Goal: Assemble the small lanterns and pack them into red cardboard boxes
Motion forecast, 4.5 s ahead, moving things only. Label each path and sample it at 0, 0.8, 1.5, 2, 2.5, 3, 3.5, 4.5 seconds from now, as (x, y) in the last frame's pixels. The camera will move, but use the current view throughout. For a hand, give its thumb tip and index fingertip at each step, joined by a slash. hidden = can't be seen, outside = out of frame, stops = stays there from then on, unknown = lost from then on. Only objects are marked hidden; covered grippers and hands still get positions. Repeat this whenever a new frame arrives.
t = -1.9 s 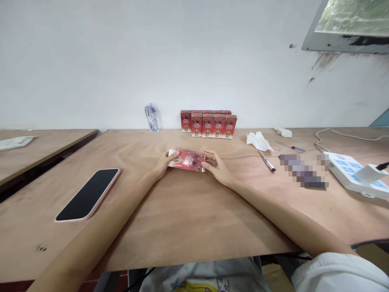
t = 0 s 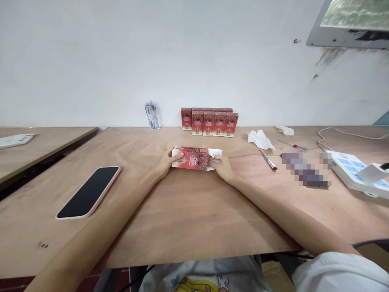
red cardboard lantern box: (191, 158) (159, 134) (176, 135) (182, 135) (176, 139) (177, 139) stops
left hand: (184, 154)/(183, 149) (149, 140)/(165, 142) (172, 147)/(173, 144) (178, 148)/(177, 145) (186, 152)/(185, 147) (189, 154)/(188, 148) stops

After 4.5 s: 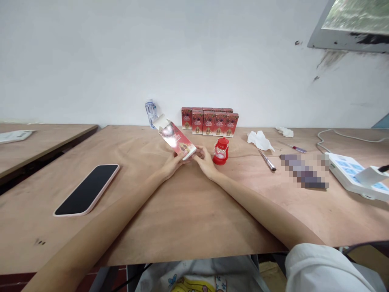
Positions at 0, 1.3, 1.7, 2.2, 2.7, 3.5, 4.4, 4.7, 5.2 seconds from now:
right hand: (192, 156)/(194, 148) (187, 157)/(190, 157) (186, 159)/(191, 157) (185, 158)/(187, 161) (186, 159)/(193, 154) (185, 158)/(188, 159) (185, 158)/(188, 160) (190, 153)/(189, 162) (197, 144)/(190, 159)

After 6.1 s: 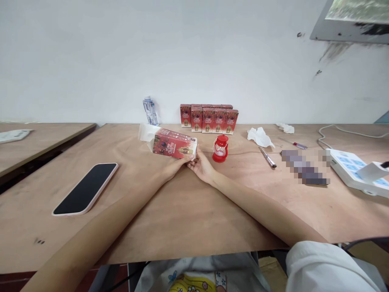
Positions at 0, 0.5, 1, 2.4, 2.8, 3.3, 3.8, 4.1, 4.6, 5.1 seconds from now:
red cardboard lantern box: (174, 144) (174, 142) (172, 142) (169, 138) (171, 136) (182, 140) (191, 143) (194, 142) (187, 137) (188, 136)
left hand: (193, 156)/(193, 152) (193, 155)/(193, 150) (191, 153)/(190, 147) (183, 145)/(186, 148) (181, 146)/(185, 146) (183, 157)/(188, 153) (192, 159)/(195, 154) (189, 155)/(196, 154) (180, 144)/(191, 146) (188, 154)/(188, 148)
right hand: (195, 145)/(192, 153) (196, 144)/(194, 155) (199, 147)/(194, 151) (189, 162)/(187, 154) (193, 164)/(188, 159) (199, 146)/(196, 148) (192, 158)/(194, 149) (193, 155)/(193, 148) (196, 146)/(193, 149) (198, 145)/(192, 147)

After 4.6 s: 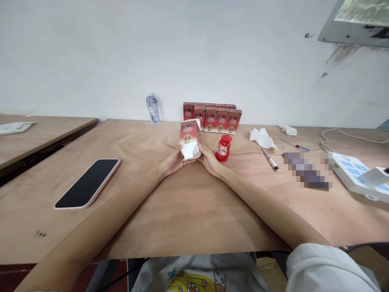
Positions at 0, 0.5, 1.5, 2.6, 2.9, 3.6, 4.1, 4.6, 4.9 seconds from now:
left hand: (183, 142)/(193, 144) (190, 153)/(190, 146) (194, 154)/(195, 146) (188, 144)/(194, 144) (185, 144)/(194, 145) stops
right hand: (199, 145)/(195, 147) (201, 144)/(194, 146) (204, 141)/(193, 144) (202, 143)/(193, 147) (198, 147)/(197, 153) (195, 151)/(194, 151) stops

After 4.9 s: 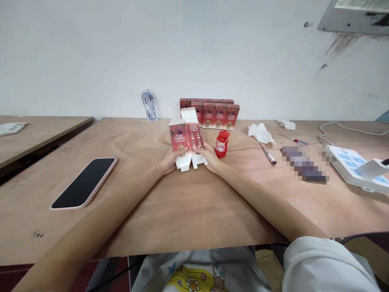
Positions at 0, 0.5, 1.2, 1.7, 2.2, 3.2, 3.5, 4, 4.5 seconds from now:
red cardboard lantern box: (187, 139) (162, 128) (135, 129) stops
small red lantern: (221, 144) (221, 144) (221, 144) (205, 151) (200, 149) (187, 150) (187, 146) (185, 145) (188, 147)
left hand: (190, 149)/(191, 145) (164, 134)/(167, 135) (159, 137)/(164, 137) (194, 158)/(190, 143) (196, 155)/(195, 154) (175, 140)/(177, 144) (189, 145)/(180, 142) (186, 143)/(178, 141) (181, 141)/(179, 142)
right hand: (193, 148)/(195, 144) (199, 139)/(194, 146) (211, 145)/(207, 135) (206, 146)/(201, 145) (209, 133)/(205, 134) (188, 152)/(197, 155) (198, 145)/(201, 150) (200, 143)/(200, 152) (203, 141)/(202, 149)

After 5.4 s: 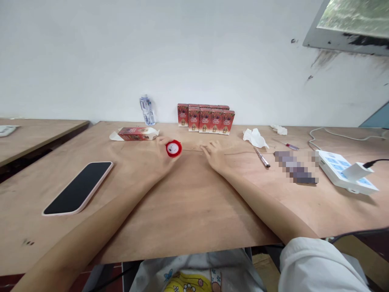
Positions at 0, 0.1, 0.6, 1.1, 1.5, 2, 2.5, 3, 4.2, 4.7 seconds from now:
small red lantern: (173, 148) (174, 148) (178, 149) (185, 155) (185, 156) (186, 157) (185, 159) (185, 160) (185, 156) (185, 156)
left hand: (182, 149)/(171, 140) (182, 150)/(174, 140) (186, 154)/(180, 141) (186, 157)/(187, 149) (187, 159)/(187, 151) (187, 159)/(188, 151) (185, 159)/(187, 156) (187, 161)/(187, 156) (187, 158)/(186, 151) (188, 159)/(186, 151)
right hand: (202, 147)/(200, 150) (194, 157)/(192, 159) (191, 159)/(190, 153) (191, 157)/(189, 157) (190, 161)/(188, 160) (191, 161)/(191, 162) (191, 161)/(186, 153) (192, 162)/(186, 155) (192, 159)/(190, 159) (191, 159)/(190, 159)

